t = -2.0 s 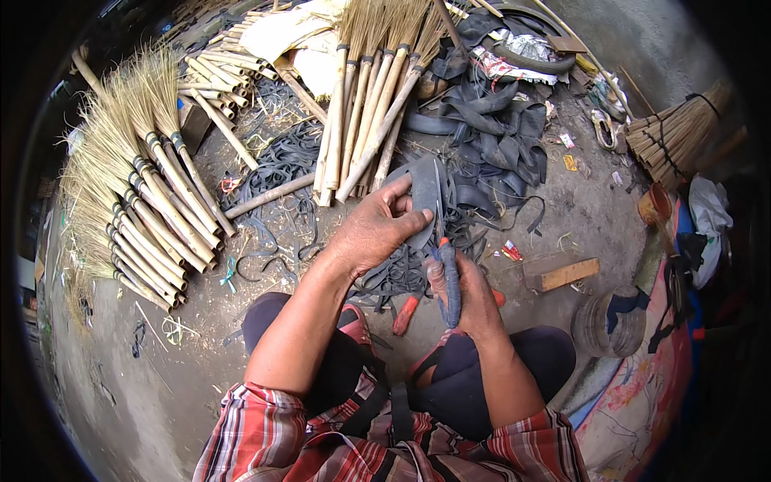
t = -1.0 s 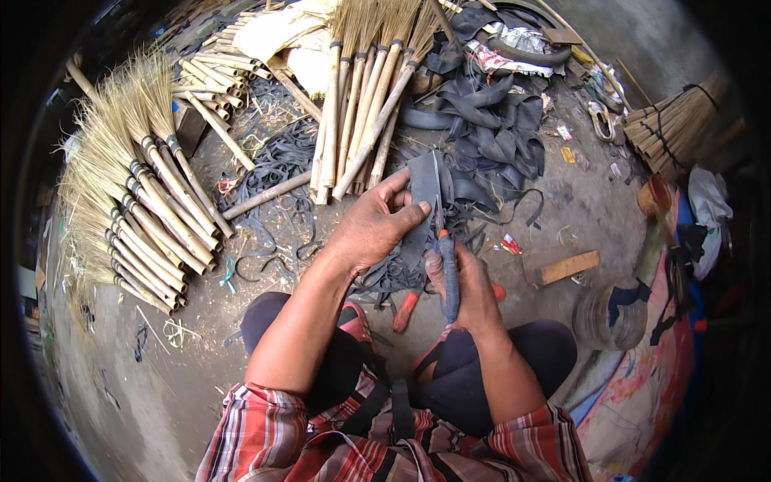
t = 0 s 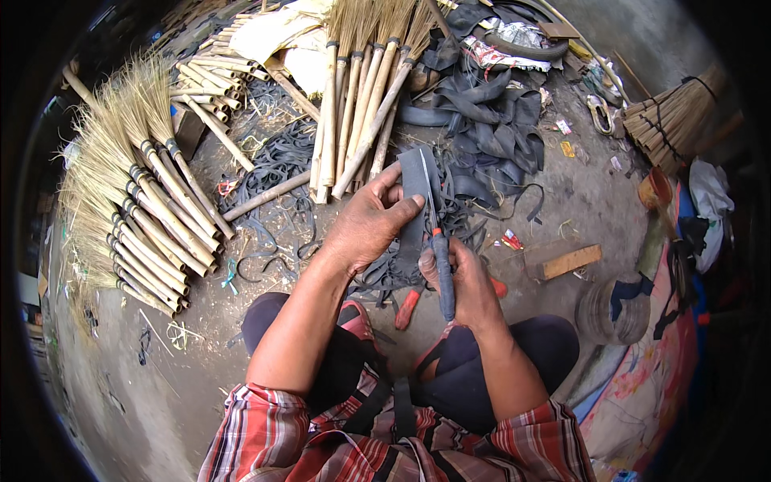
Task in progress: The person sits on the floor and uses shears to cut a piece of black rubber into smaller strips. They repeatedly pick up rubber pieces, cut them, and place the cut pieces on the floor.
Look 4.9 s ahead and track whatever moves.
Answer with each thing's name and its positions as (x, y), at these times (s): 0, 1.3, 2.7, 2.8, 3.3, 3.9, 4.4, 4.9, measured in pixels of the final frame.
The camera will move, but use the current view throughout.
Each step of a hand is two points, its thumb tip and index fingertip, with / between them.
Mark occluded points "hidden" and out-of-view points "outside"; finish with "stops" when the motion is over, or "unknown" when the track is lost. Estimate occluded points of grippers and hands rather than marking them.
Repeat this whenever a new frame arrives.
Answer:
shears with wrapped handles: (437, 234) (424, 245) (426, 242) (427, 242) (426, 243) (426, 241) stops
narrow black rubber piece: (414, 187) (400, 182) (401, 177) (405, 181) (399, 173) (403, 177) (406, 186) (410, 191)
left hand: (421, 202)/(420, 167) (401, 181)/(398, 158) (409, 198)/(405, 178) (409, 198)/(406, 179) (406, 196)/(407, 181) (411, 202)/(413, 180) stops
right hand: (415, 260)/(428, 259) (409, 274)/(428, 268) (406, 271)/(445, 264) (407, 271)/(444, 268) (403, 273)/(444, 267) (404, 269)/(442, 268) (405, 267)/(441, 263) (407, 261)/(439, 262)

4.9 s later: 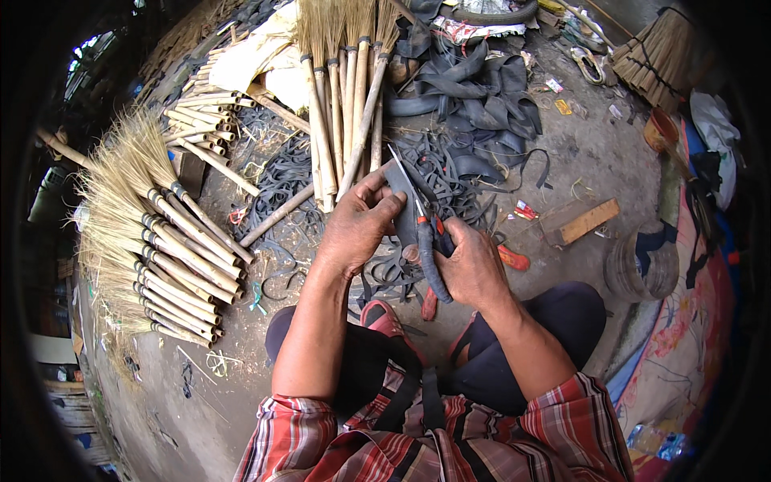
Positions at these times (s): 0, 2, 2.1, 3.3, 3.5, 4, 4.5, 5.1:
shears with wrapped handles: (425, 223) (422, 236) (422, 238) (424, 232) (433, 227) (434, 225) (436, 224) (430, 229)
narrow black rubber piece: (398, 183) (360, 162) (360, 161) (389, 172) (397, 174) (401, 181) (405, 182) (395, 173)
left hand: (402, 195)/(402, 167) (366, 169)/(366, 156) (365, 169)/(366, 159) (397, 190)/(385, 164) (399, 187)/(388, 165) (403, 186)/(403, 167) (407, 189)/(404, 164) (397, 180)/(397, 158)
right hand: (408, 253)/(443, 248) (414, 276)/(420, 267) (414, 281)/(419, 267) (425, 257)/(423, 263) (423, 261)/(430, 262) (419, 258)/(431, 257) (419, 255)/(432, 252) (416, 262)/(431, 262)

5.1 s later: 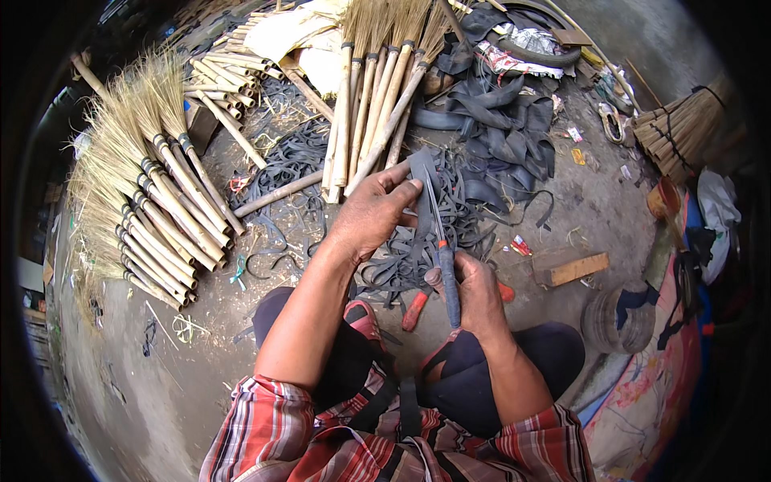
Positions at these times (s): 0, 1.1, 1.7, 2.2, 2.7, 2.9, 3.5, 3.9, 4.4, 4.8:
shears with wrapped handles: (443, 245) (436, 248) (431, 249) (431, 250) (434, 246) (431, 247) (429, 243) (428, 248) (429, 245) (434, 238)
narrow black rubber piece: (423, 183) (414, 177) (413, 178) (415, 182) (417, 178) (412, 178) (416, 176) (411, 175) (418, 185) (427, 200)
left hand: (425, 191)/(427, 169) (412, 182)/(411, 157) (412, 183)/(414, 161) (411, 184)/(417, 168) (412, 187)/(419, 171) (410, 186)/(416, 170) (415, 193)/(423, 181) (408, 179)/(414, 166) (414, 186)/(420, 166) (429, 206)/(437, 187)

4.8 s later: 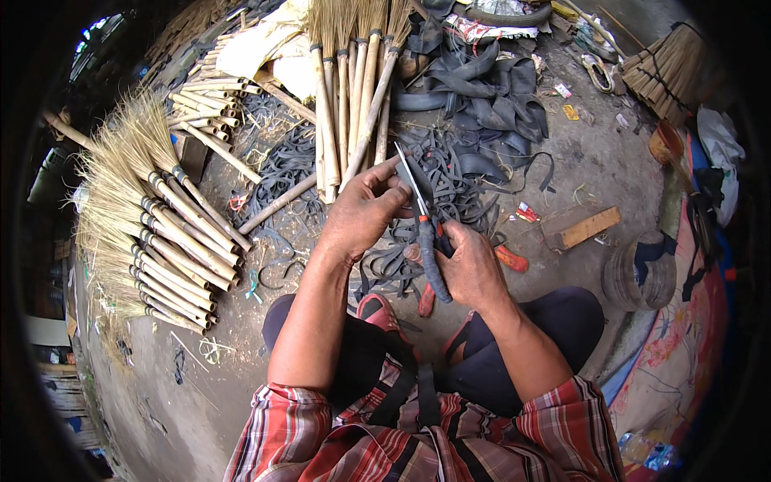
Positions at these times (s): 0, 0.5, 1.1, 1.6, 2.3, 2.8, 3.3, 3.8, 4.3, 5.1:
shears with wrapped handles: (425, 221) (444, 212) (634, 199) (641, 210) (623, 199) (597, 194) (607, 201) (593, 172) (589, 155) (562, 168)
long black rubber inner tube: hidden hidden hidden hidden (485, 116) (485, 116) (507, 108) (493, 81) (474, 185) (466, 205)
left hand: (412, 189)/(418, 169) (419, 203)/(409, 214) (421, 183)/(394, 170) (439, 240)/(439, 214) (468, 168)/(466, 153) (506, 143)/(510, 128) (513, 123)/(510, 120) (458, 29)/(460, 25) (392, 206)/(404, 216) (419, 182)/(402, 184)
right hand: (410, 249)/(439, 248) (427, 233)/(439, 241) (641, 201)/(599, 204) (647, 224)/(622, 216) (619, 201)/(596, 213) (599, 194)/(568, 203) (610, 198)/(577, 214) (583, 176)/(570, 182) (585, 152)/(565, 167) (545, 178)/(546, 185)

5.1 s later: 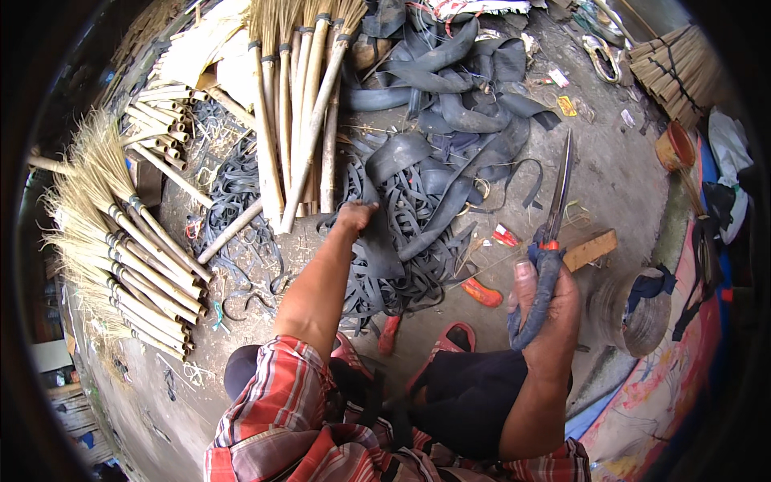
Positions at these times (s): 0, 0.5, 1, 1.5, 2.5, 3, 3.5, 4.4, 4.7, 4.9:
shears with wrapped handles: (546, 247) (529, 286) (361, 329) (338, 313) (343, 316) (346, 316) (355, 314) (373, 310) (360, 311) (350, 326)
long black rubber inner tube: (434, 223) (420, 192) (391, 214) (389, 211) (391, 221) (396, 222) (432, 209) stops
wide black rubber piece: hidden hidden hidden hidden hidden hidden (290, 276) (297, 285) (290, 265) (261, 250)
left hand: (377, 200)/(361, 199) (321, 173)/(340, 161) (289, 208)/(283, 196) (287, 233)/(277, 224) (293, 276)/(271, 262) (295, 286)/(274, 267) (304, 303)/(287, 271) (262, 266)/(276, 251) (258, 240)/(277, 228) (230, 241)/(239, 220)
right hand: (515, 265)/(518, 267) (496, 302)/(487, 311) (357, 341)/(346, 344) (331, 323)/(321, 333) (340, 329)/(334, 333) (342, 330)/(337, 335) (350, 320)/(339, 332) (344, 342)/(358, 340) (338, 346)/(352, 346) (334, 361)/(346, 355)

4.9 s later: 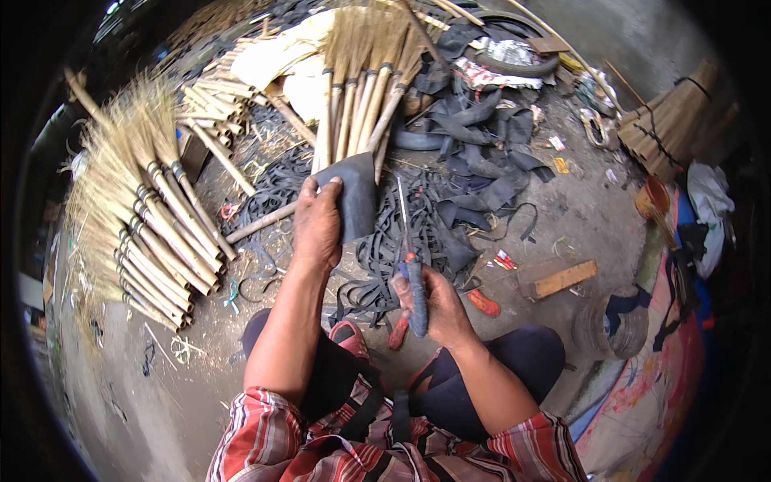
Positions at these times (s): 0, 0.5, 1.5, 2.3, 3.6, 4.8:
shears with wrapped handles: (411, 258) (382, 296) (389, 287) (395, 280) (394, 280) (380, 292)
wide black rubber piece: (353, 195) (333, 191) (366, 211) (376, 218) (382, 227) (367, 226)
left hand: (336, 179)/(340, 172) (302, 170)/(314, 167) (340, 185)/(350, 184) (328, 183)/(354, 179) (347, 187)/(364, 186) (318, 172)/(333, 172)
right hand: (393, 285)/(398, 289) (380, 327)/(372, 317) (387, 316)/(377, 307) (382, 309)/(385, 311) (380, 309)/(388, 309) (367, 326)/(378, 310)

